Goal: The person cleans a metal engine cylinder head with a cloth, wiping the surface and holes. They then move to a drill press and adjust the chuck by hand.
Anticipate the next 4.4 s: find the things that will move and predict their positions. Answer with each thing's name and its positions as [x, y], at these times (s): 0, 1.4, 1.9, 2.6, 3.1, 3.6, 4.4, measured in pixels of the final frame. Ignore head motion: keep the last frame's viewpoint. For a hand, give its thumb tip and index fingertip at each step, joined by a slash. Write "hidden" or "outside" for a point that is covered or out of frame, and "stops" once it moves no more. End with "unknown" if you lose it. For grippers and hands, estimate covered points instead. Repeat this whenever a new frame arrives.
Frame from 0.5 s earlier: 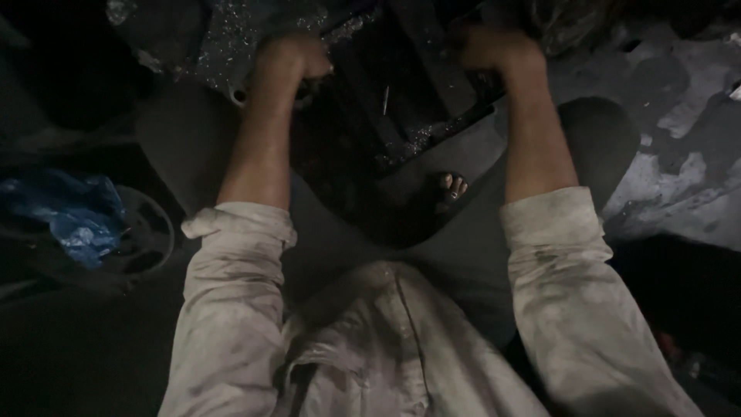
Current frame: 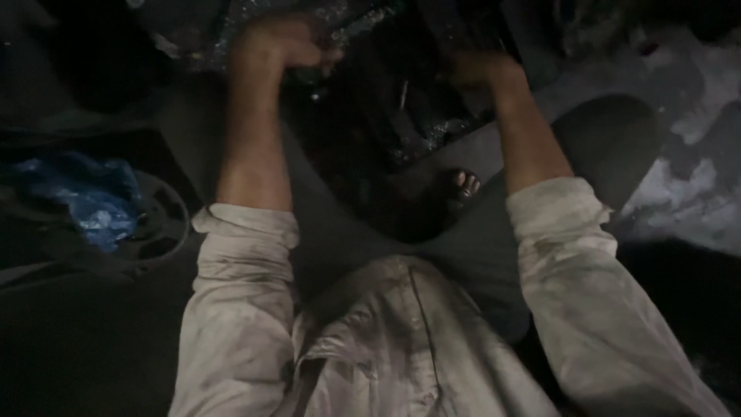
small metal chuck key: [328, 65] [371, 58] [373, 66] [377, 76] [373, 74] [382, 74] [401, 77]
left hand: [336, 58]/[310, 55] [347, 55]/[375, 36] [351, 55]/[369, 45] [360, 64]/[378, 60] [359, 68]/[373, 60] [366, 73]/[377, 63] [384, 70]/[376, 68]
right hand: [441, 79]/[448, 70] [435, 93]/[444, 84] [415, 136]/[424, 111] [434, 75]/[438, 64] [424, 54]/[428, 46] [440, 93]/[441, 94] [448, 93]/[454, 100]

